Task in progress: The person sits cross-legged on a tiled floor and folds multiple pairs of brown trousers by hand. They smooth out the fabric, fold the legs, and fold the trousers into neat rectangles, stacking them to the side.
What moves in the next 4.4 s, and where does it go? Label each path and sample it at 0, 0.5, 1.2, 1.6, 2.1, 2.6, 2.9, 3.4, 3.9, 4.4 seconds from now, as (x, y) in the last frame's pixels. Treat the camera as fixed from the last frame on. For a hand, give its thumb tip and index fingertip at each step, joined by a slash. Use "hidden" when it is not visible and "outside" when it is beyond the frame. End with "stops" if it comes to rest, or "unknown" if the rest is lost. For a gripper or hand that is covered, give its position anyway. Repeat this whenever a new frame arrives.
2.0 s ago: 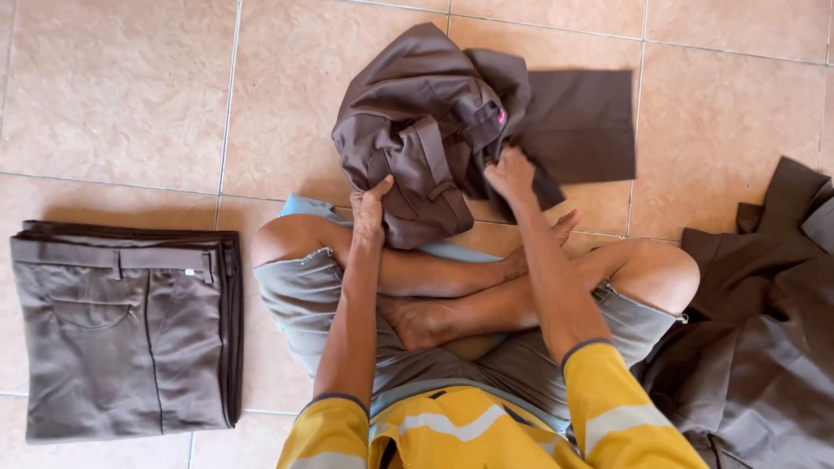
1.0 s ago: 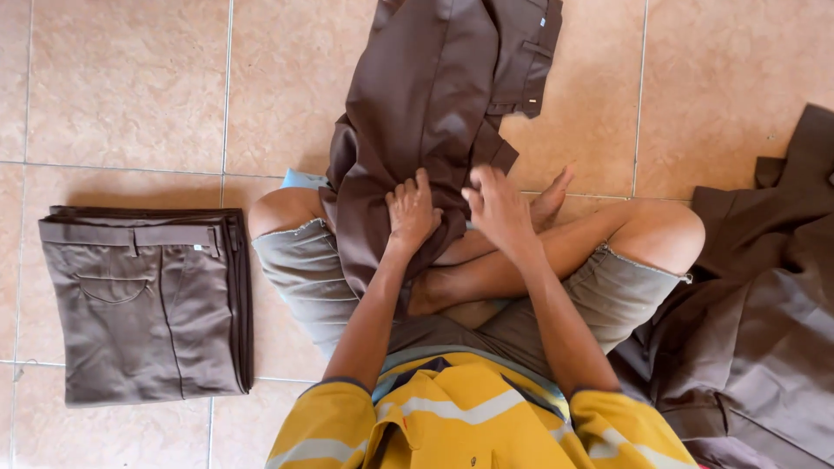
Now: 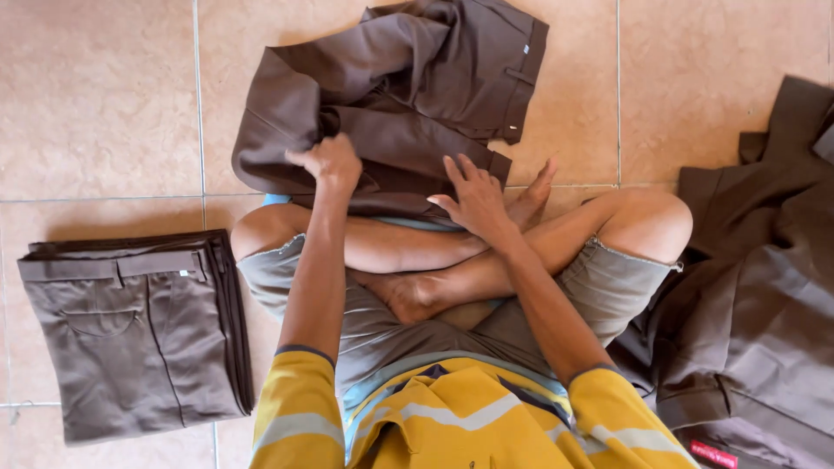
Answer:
brown trousers: (384, 115) (387, 114) (375, 127) (364, 126) (359, 136) (352, 136) (348, 131) (400, 115) (371, 119) (373, 116)
left hand: (346, 160)/(347, 153) (428, 149)/(411, 117) (408, 163)/(394, 141) (470, 152)/(461, 87) (334, 131)/(340, 130) (297, 144)/(305, 144) (393, 87)/(390, 64) (482, 98)/(498, 89) (442, 110)/(432, 99) (482, 102)/(476, 92)
right hand: (432, 202)/(444, 164) (453, 180)/(451, 177) (489, 123)/(493, 117) (485, 133)/(489, 128) (462, 146)/(457, 141) (470, 178)/(478, 177) (468, 143)/(472, 157) (496, 144)/(498, 115) (470, 139)/(478, 126) (366, 186)/(359, 156)

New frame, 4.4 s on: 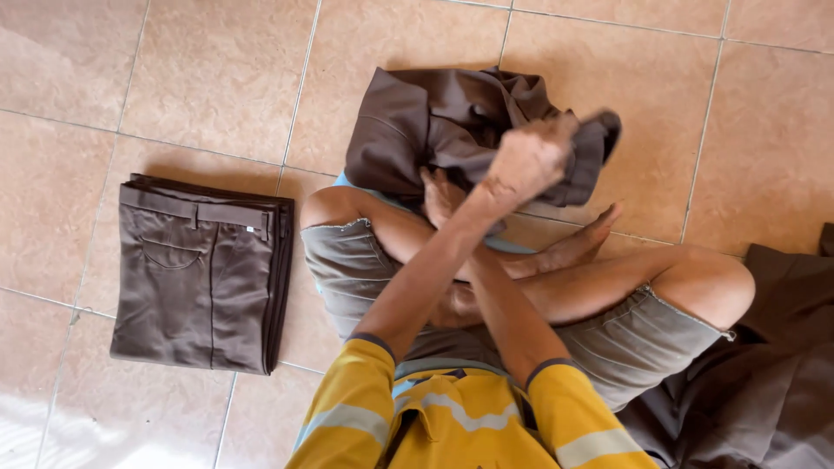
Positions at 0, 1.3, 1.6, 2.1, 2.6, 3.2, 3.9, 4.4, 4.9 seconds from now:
brown trousers: (456, 133) (536, 138) (524, 145) (520, 154) (515, 154) (515, 144) (535, 137) (559, 129) (453, 132)
left hand: (567, 140)/(564, 129) (324, 124)/(319, 120) (321, 127)/(315, 128) (313, 136)/(310, 141) (302, 131)/(308, 133) (309, 132)/(311, 136) (316, 130)/(302, 140) (532, 162)/(543, 156) (347, 98)/(353, 86)
right hand: (428, 196)/(428, 167) (554, 189)/(566, 185) (549, 213)/(546, 206) (613, 209)/(609, 196) (523, 210)/(523, 209) (559, 188)/(558, 180) (574, 175)/(562, 163) (565, 167)/(562, 161) (537, 199)/(543, 190)

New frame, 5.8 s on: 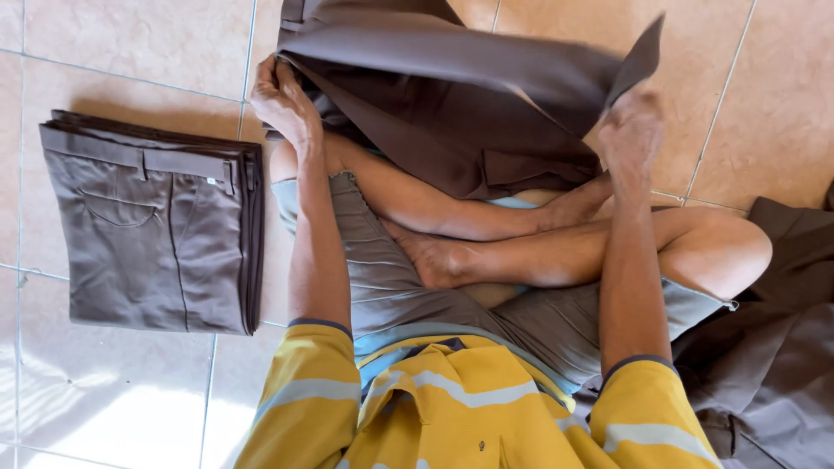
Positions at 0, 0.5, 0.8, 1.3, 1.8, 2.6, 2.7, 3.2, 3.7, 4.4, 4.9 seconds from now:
brown trousers: (437, 85) (436, 93) (436, 92) (421, 88) (412, 67) (425, 64) (428, 68) (421, 76) (423, 61) stops
left hand: (278, 65)/(283, 51) (283, 63)/(286, 50) (281, 66)/(287, 53) (353, 61)/(353, 49) (357, 41)/(355, 34) (274, 20)/(285, 9) (276, 25)/(287, 16) (269, 63)/(277, 60) stops
right hand: (624, 118)/(616, 118) (558, 97)/(578, 58) (616, 88)/(616, 77) (450, 103)/(475, 74) (442, 70)/(453, 23) (575, 109)/(564, 91) (569, 120)/(550, 114) (551, 142)/(552, 138) (620, 102)/(629, 92) (548, 133)/(550, 136) (537, 101)/(533, 85)

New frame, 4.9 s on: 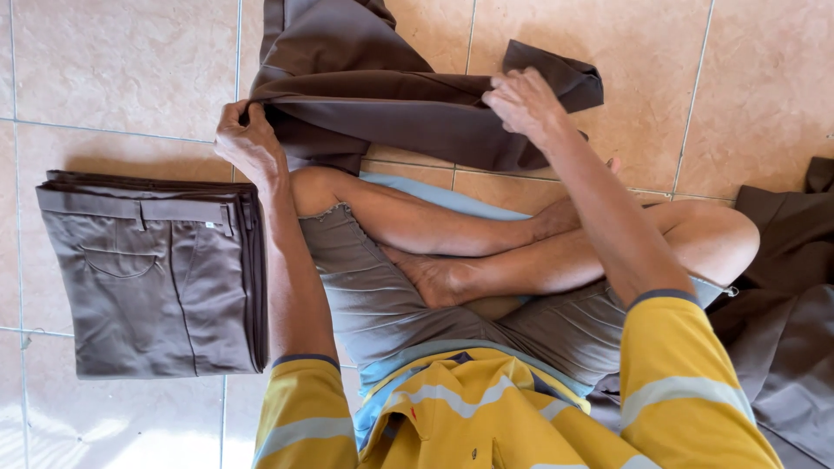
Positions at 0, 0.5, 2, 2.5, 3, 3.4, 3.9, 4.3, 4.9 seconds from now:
brown trousers: (391, 98) (396, 40) (418, 84) (415, 86) (414, 90) (423, 88) (420, 91) (420, 88) (412, 87)
left hand: (250, 113)/(260, 108) (238, 30)/(247, 26) (417, 125)/(411, 96) (415, 117)/(401, 90) (419, 121)/(398, 85) (422, 132)/(399, 86) stops
right hand: (510, 120)/(504, 106) (731, 5)/(669, 2) (575, 110)/(590, 114) (591, 115)/(600, 123) (592, 122)/(602, 114) (455, 161)/(460, 115) (539, 107)/(584, 82) (499, 92)/(519, 53) (602, 104)/(648, 95)

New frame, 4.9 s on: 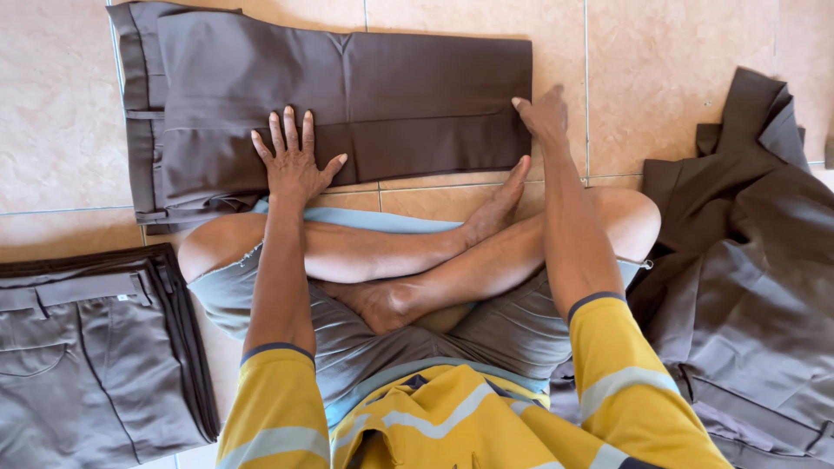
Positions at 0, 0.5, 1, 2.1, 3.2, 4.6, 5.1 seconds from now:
brown trousers: (326, 111) (332, 109) (320, 115) (306, 115) (339, 116) (340, 116) (348, 115)
left hand: (345, 157)/(307, 113) (341, 163)/(301, 118) (344, 170)/(304, 122) (352, 175)/(321, 123) (360, 186)/(343, 135) (376, 135)/(369, 135) (371, 140)/(361, 134)
right hand: (513, 99)/(552, 84) (530, 103)/(539, 108) (501, 97)/(508, 102) (479, 94)/(489, 91) (492, 102)/(498, 101) (521, 100)/(531, 107) (537, 93)/(553, 93)

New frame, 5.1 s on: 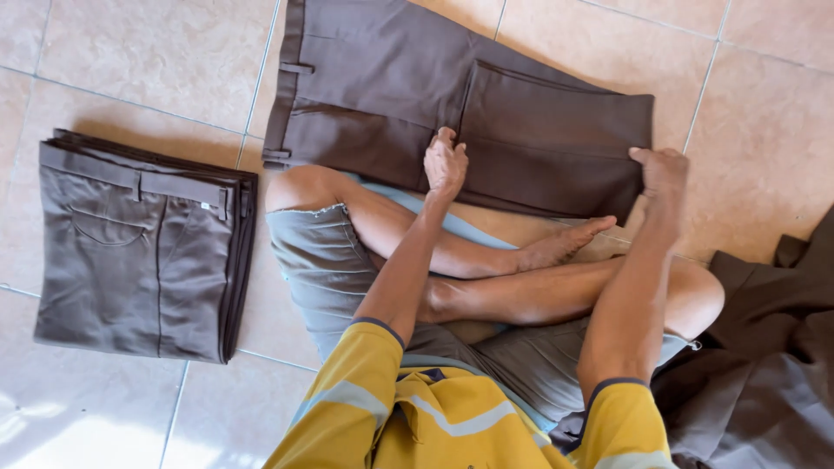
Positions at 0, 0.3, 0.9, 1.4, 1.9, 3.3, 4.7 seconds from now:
brown trousers: (450, 115) (508, 136) (462, 109) (481, 118) (484, 120) (475, 91) (500, 95)
left hand: (462, 144)/(455, 135) (502, 176)/(504, 158) (493, 204)/(499, 197) (502, 209)/(494, 207) (442, 145)/(417, 123) (481, 197)/(488, 164) (397, 122)/(375, 109)
right hand: (633, 151)/(649, 155) (725, 124)/(747, 142) (523, 133)/(541, 142) (552, 153)/(583, 148) (522, 160)/(561, 147) (524, 162)/(557, 152) (503, 171)/(520, 146)

